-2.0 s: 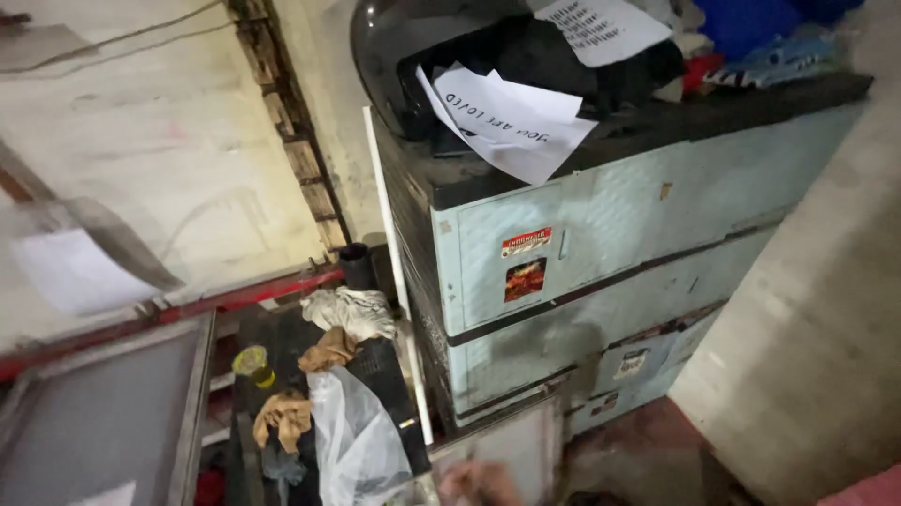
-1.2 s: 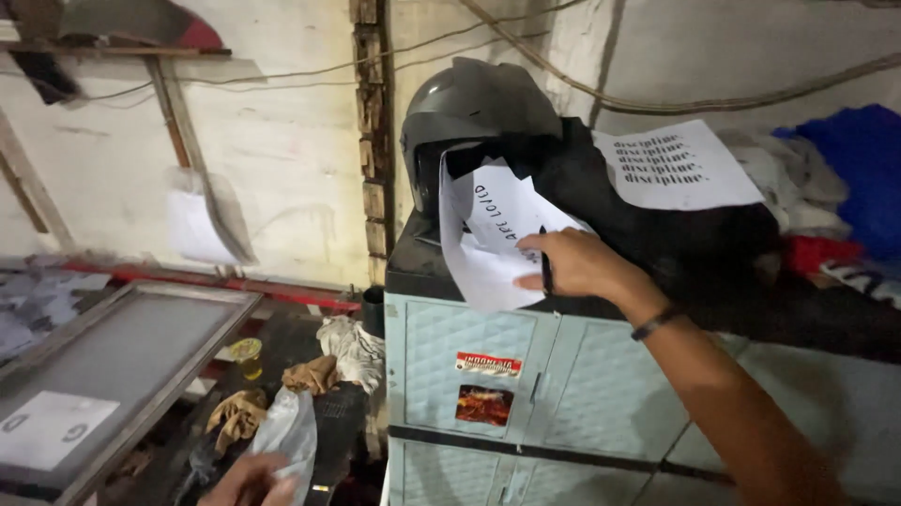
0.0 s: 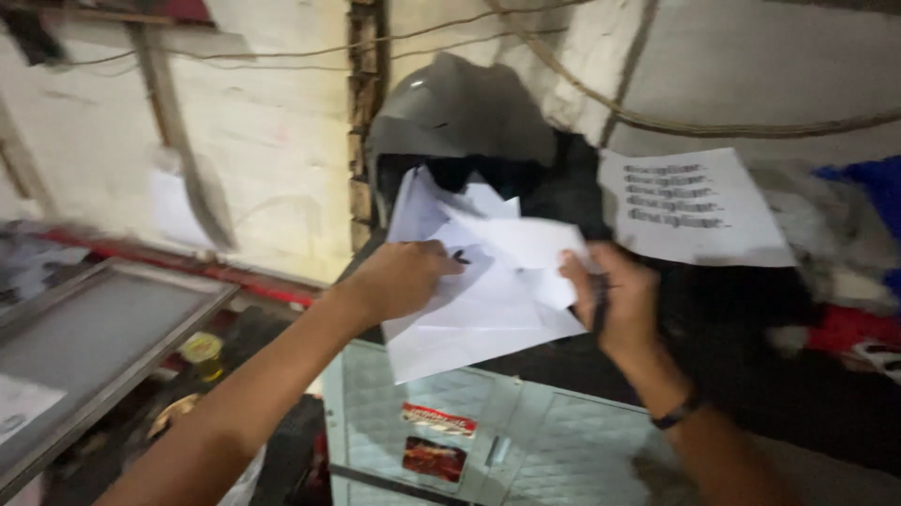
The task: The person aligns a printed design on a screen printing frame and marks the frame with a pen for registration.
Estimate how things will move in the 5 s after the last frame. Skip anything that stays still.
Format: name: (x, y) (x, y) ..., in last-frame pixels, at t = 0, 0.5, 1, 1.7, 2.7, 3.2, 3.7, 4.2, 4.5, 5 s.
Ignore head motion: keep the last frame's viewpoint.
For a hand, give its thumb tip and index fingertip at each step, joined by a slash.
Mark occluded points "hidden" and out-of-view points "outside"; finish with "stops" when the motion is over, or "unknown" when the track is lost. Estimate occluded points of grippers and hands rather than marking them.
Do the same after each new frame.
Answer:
white paper with black flower design: hidden hidden hidden (480, 284) (480, 284) (475, 283) (464, 279) outside outside outside
black pen: (598, 305) (571, 284) (545, 279) (560, 271) (543, 277) (543, 281) (556, 289) outside outside outside
white paper printed 'you are loved': (507, 239) (479, 232) (482, 228) (501, 224) (495, 225) (476, 222) (476, 227) hidden hidden hidden
left hand: (433, 280)/(449, 276) (430, 261)/(451, 259) (449, 257)/(454, 251) (459, 245)/(456, 243) (471, 234)/(475, 225) (425, 340)/(448, 261) (403, 270)/(439, 222) outside outside outside
right hand: (567, 257)/(570, 262) (539, 242)/(534, 232) (520, 246)/(525, 245) (536, 231)/(547, 239) (498, 258)/(522, 255) (508, 245)/(530, 256) (523, 282)/(516, 254) outside outside outside

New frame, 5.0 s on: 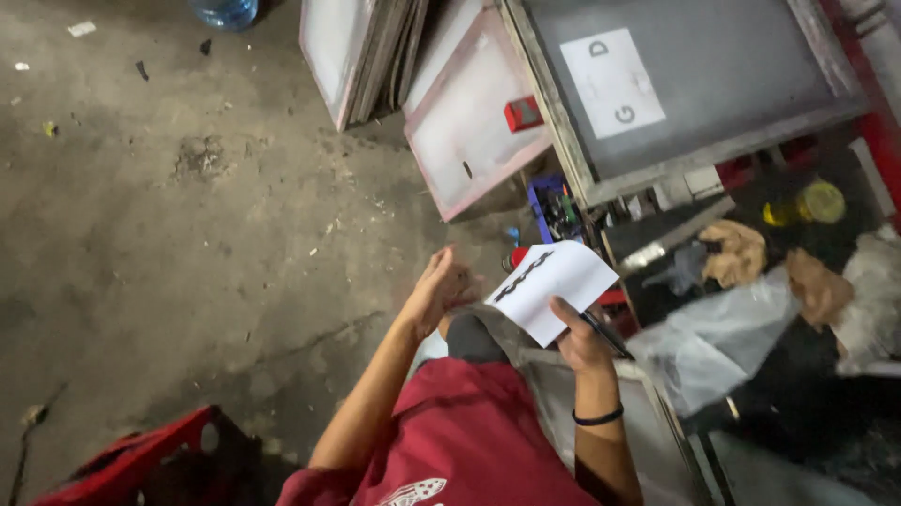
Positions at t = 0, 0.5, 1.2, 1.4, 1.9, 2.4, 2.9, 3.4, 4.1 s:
white paper with black flower design: (550, 290) (582, 134) (608, 101) (611, 98) (615, 93) (617, 94) (618, 92) (636, 62) (620, 74)
black pen: (605, 335) (638, 191) (611, 156) (616, 149) (619, 139) (619, 140) (625, 141) (722, 69) (633, 125)
left hand: (452, 248)/(455, 247) (547, 107)/(536, 105) (589, 56)/(596, 43) (590, 56)/(595, 42) (591, 55)/(597, 37) (590, 55)/(598, 39) (589, 55)/(597, 37) (629, 11)/(620, 23) (604, 55)/(608, 39)
right hand: (548, 288)/(560, 271) (612, 157)/(619, 161) (618, 140)/(640, 147) (623, 134)/(644, 142) (627, 126)/(648, 130) (627, 126)/(649, 130) (630, 124)/(650, 131) (696, 54)/(722, 44) (638, 100)/(649, 109)

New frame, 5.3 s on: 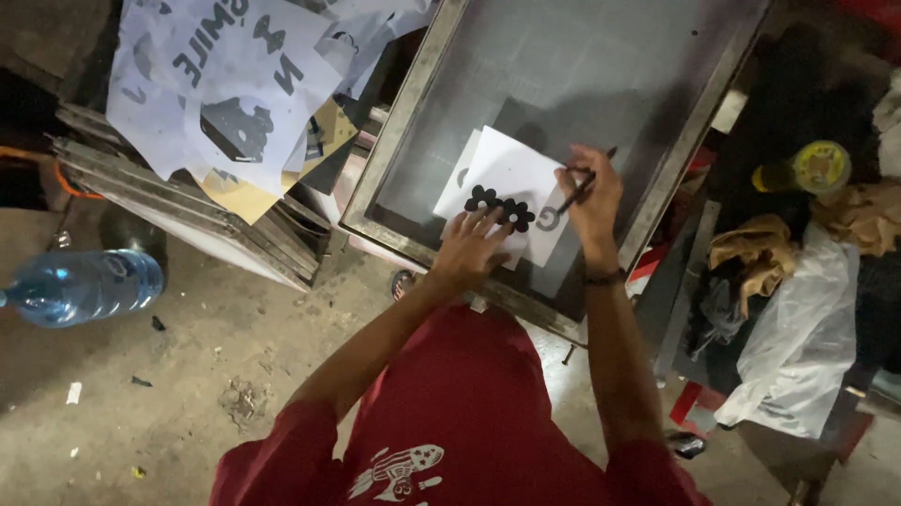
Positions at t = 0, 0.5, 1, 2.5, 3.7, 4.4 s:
white paper with black flower design: (507, 190) (496, 208) (511, 195) (512, 173) (516, 179) (523, 180)
black pen: (586, 181) (542, 266) (561, 253) (595, 159) (599, 167) (603, 174)
left hand: (512, 259)/(513, 225) (496, 255)/(503, 229) (516, 246)/(523, 215) (476, 215)/(450, 172) (466, 207)/(460, 219) (470, 205)/(487, 194)
right hand: (553, 167)/(572, 147) (520, 250)/(522, 234) (541, 233)/(547, 219) (565, 145)/(576, 130) (572, 153)/(583, 139) (575, 157)/(587, 144)

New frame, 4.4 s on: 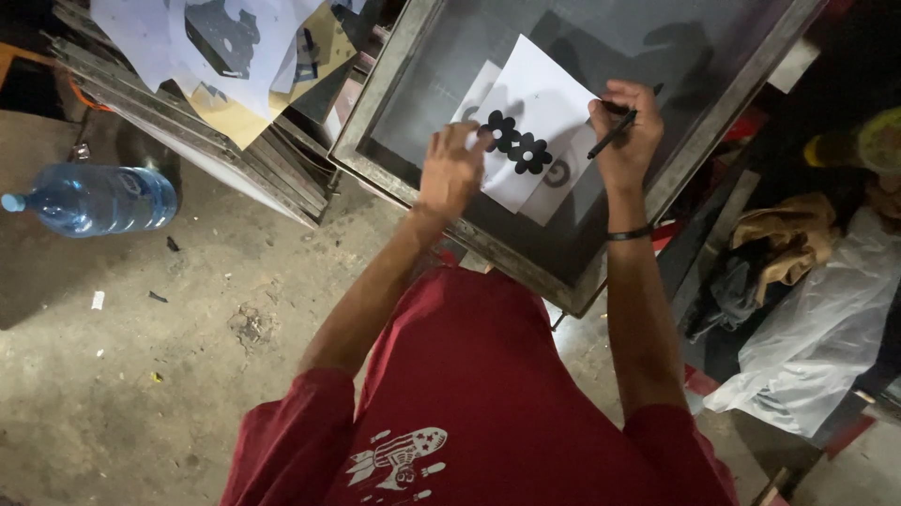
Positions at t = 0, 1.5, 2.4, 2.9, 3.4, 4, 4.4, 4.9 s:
white paper with black flower design: (531, 124) (521, 127) (503, 141) (511, 133) (528, 127) (524, 124) (512, 133) (509, 139)
black pen: (622, 124) (593, 123) (536, 221) (547, 204) (586, 175) (569, 188) (553, 210) (565, 210)
left hand: (470, 148)/(490, 138) (501, 175)/(529, 155) (502, 201)/(513, 158) (501, 192)/(514, 157) (515, 181)/(532, 146) (512, 186)/(523, 157) (521, 191)/(524, 155) (507, 186)/(514, 157)
right hand: (592, 100)/(609, 86) (545, 120)/(557, 94) (515, 195)/(519, 187) (531, 176)/(538, 168) (571, 145)/(575, 144) (542, 160)/(550, 156) (527, 176)/(533, 171) (537, 178)/(544, 173)

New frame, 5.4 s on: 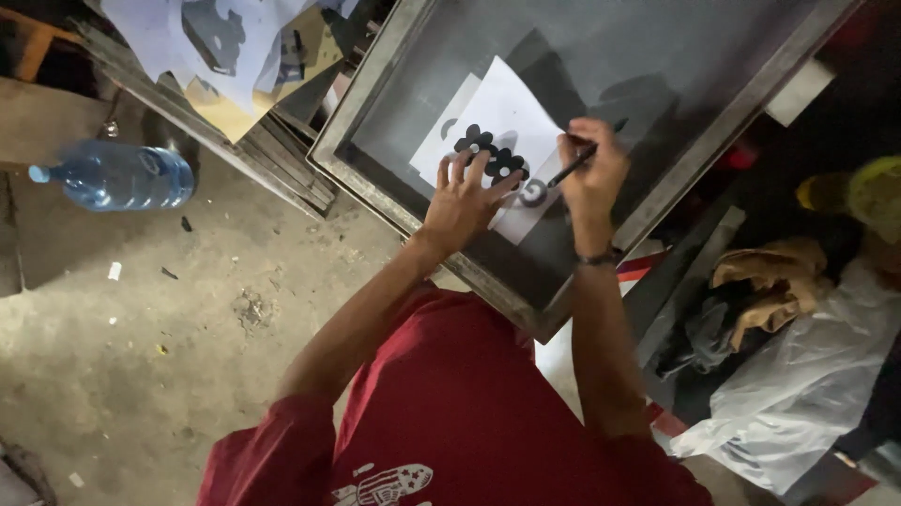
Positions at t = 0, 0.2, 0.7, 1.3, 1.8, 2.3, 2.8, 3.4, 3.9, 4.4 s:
white paper with black flower design: (504, 134) (507, 130) (501, 137) (498, 140) (506, 126) (509, 128) (508, 116) (502, 134) stops
black pen: (576, 162) (583, 130) (574, 118) (575, 118) (587, 110) (596, 106) (605, 98) (594, 113) (589, 117) (594, 120)
left hand: (497, 196)/(522, 172) (498, 197)/(523, 171) (466, 191)/(460, 151) (447, 175)/(428, 142) (436, 140)/(431, 128) (438, 140)/(431, 132) (435, 125)/(429, 118) (435, 151)/(428, 137) (440, 158)/(431, 143) (443, 164)/(436, 149)
right hand: (560, 133)/(572, 123) (555, 129)/(583, 103) (548, 125)/(572, 104) (552, 124)/(576, 105) (569, 114)/(591, 98) (578, 107)/(599, 99) (585, 104)/(608, 95) (570, 116)/(601, 99) (568, 121)/(596, 103) (569, 125)/(595, 102)

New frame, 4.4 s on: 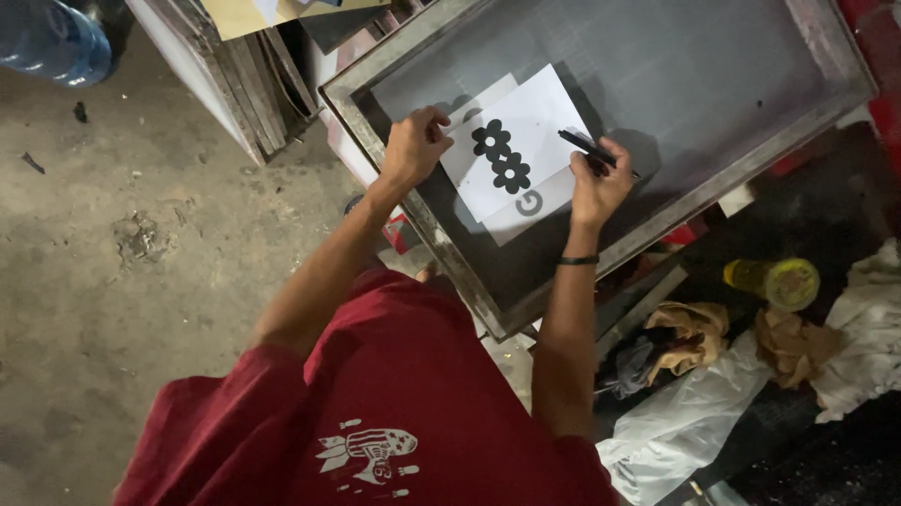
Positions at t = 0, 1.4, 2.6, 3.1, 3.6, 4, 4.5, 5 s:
white paper with black flower design: (514, 142) (524, 150) (522, 147) (529, 150) (530, 144) (497, 149) stops
black pen: (597, 153) (596, 155) (591, 153) (594, 155) (587, 174) (514, 218) stops
left hand: (450, 144)/(449, 127) (451, 146)/(451, 132) (465, 143)/(484, 125) (484, 178)/(504, 163) (507, 220)/(520, 178) (491, 210)/(495, 190) (484, 225)/(492, 191) (475, 216)/(488, 188)
right hand: (574, 150)/(603, 138) (571, 158)/(599, 142) (570, 153)/(598, 139) (572, 155)/(599, 143) (559, 170)/(587, 158) (502, 204)/(517, 195) stops

